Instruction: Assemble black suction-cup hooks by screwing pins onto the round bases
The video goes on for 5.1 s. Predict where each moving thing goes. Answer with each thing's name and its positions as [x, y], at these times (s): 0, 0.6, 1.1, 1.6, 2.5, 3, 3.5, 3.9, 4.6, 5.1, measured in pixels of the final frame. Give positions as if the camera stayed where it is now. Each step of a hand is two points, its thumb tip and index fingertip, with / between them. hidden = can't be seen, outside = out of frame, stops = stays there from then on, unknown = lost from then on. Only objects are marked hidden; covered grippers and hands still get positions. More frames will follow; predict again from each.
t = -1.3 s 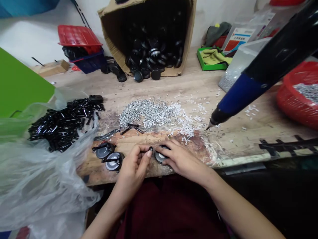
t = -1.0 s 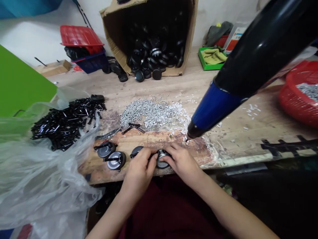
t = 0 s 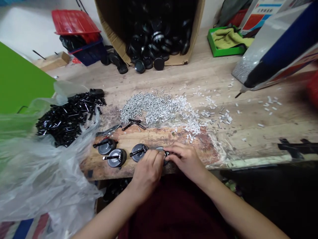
round black suction base with lever: [161, 156] [160, 155] [159, 155] [167, 163] [165, 170] [166, 159] [175, 141] [180, 145] [173, 148] [161, 154]
left hand: [162, 160]/[165, 158] [161, 163]/[166, 154] [158, 163]/[166, 153] [159, 159]/[162, 159] [157, 165]/[160, 169] [155, 156]/[158, 158] [165, 135]/[166, 138] [175, 117]/[176, 121] [169, 132]/[171, 133] [157, 149]/[159, 150]
right hand: [166, 155]/[160, 150] [167, 154]/[160, 150] [167, 154]/[159, 152] [160, 181]/[166, 146] [161, 188]/[157, 158] [158, 175]/[160, 145] [180, 141]/[174, 130] [188, 145]/[180, 134] [181, 148]/[177, 136] [171, 152]/[162, 141]

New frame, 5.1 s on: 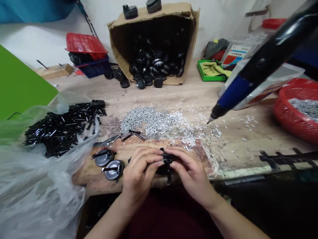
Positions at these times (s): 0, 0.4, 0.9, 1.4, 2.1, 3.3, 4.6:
blue and black electric screwdriver: [246, 81] [246, 81] [246, 81] [246, 81] [246, 81] [246, 81] [284, 182]
round black suction base with lever: [164, 164] [163, 169] [162, 168] [120, 155] [119, 159] [131, 170] [161, 171]
left hand: [160, 159]/[163, 159] [158, 167]/[160, 163] [171, 182]/[161, 155] [129, 155]/[127, 144] [124, 155]/[125, 149] [147, 171]/[139, 153] [171, 172]/[165, 169]
right hand: [173, 162]/[165, 152] [169, 164]/[162, 155] [166, 165]/[164, 153] [143, 133]/[138, 134] [138, 126]/[138, 129] [141, 163]/[142, 163] [196, 159]/[238, 120]

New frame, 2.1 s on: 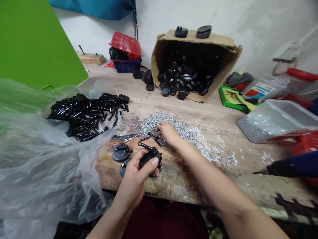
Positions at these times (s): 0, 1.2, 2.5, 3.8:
blue and black electric screwdriver: [306, 165] [306, 165] outside hidden
round black suction base with lever: [150, 160] [168, 177] [185, 185] [183, 184]
left hand: [157, 158]/[155, 151] [182, 182]/[172, 160] [197, 188]/[188, 183] [197, 186]/[187, 183]
right hand: [158, 131]/[157, 133] [179, 173]/[184, 173] [257, 188]/outside unknown

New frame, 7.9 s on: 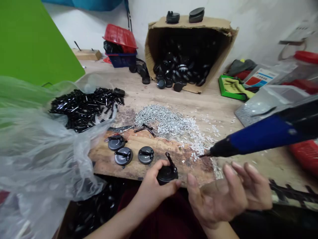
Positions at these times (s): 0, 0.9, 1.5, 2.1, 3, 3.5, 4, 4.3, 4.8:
round black suction base with lever: [167, 175] [89, 157] [84, 159] [78, 160] hidden hidden hidden hidden hidden
round black suction base with lever: [146, 155] [139, 157] [130, 169] [120, 185] hidden hidden hidden hidden hidden
round black suction base with lever: [123, 156] [123, 156] [120, 158] [107, 167] hidden hidden hidden hidden hidden
round black suction base with lever: [116, 143] [116, 143] [119, 142] [94, 148] hidden hidden hidden hidden hidden
left hand: [180, 181]/[172, 170] [106, 156]/[101, 149] [113, 146]/[116, 138] [82, 163]/[88, 155] [91, 229]/[89, 226] [96, 224]/[92, 221] [100, 193]/[103, 186] [146, 151]/[152, 151] [162, 112]/[164, 114]
right hand: [183, 164]/[184, 149] [129, 162]/[135, 148] [119, 159]/[118, 156] [101, 175]/[107, 173] [81, 229]/[85, 221] [93, 207]/[93, 207] [98, 194]/[92, 197] [149, 151]/[145, 153] [177, 101]/[175, 103]

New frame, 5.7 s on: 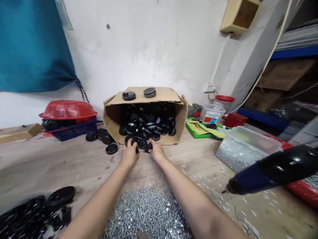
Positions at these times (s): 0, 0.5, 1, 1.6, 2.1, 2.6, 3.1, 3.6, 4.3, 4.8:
round black suction base: [131, 143] [137, 220] hidden outside hidden hidden hidden hidden hidden hidden
round black suction base: [149, 147] [150, 189] outside outside outside outside outside stops
left hand: [140, 154]/[140, 147] [147, 206]/[142, 195] unknown
right hand: [147, 148]/[149, 144] [158, 197]/[150, 176] outside outside outside outside outside outside outside unknown

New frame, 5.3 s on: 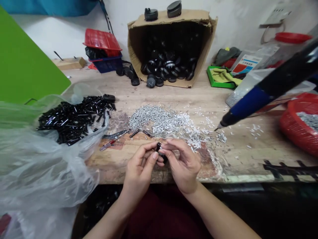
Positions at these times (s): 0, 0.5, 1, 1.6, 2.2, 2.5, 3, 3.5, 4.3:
black plastic lever pin: [157, 149] [154, 144] [153, 146] [161, 146] [165, 152] [158, 149] [166, 152] [167, 152] [158, 147]
left hand: [159, 154]/[158, 145] [155, 146]/[153, 139] [156, 145]/[153, 140] [164, 148]/[162, 142] [165, 156]/[167, 149] [162, 153]/[160, 149] [163, 155]/[167, 152] [164, 157]/[167, 151] [155, 150]/[156, 146]
right hand: [166, 150]/[168, 142] [175, 139]/[174, 137] [174, 141]/[171, 141] [166, 145]/[166, 145] [164, 151]/[171, 143] [169, 148]/[171, 148] [167, 154]/[163, 149] [167, 155]/[165, 149] [164, 156]/[163, 157]

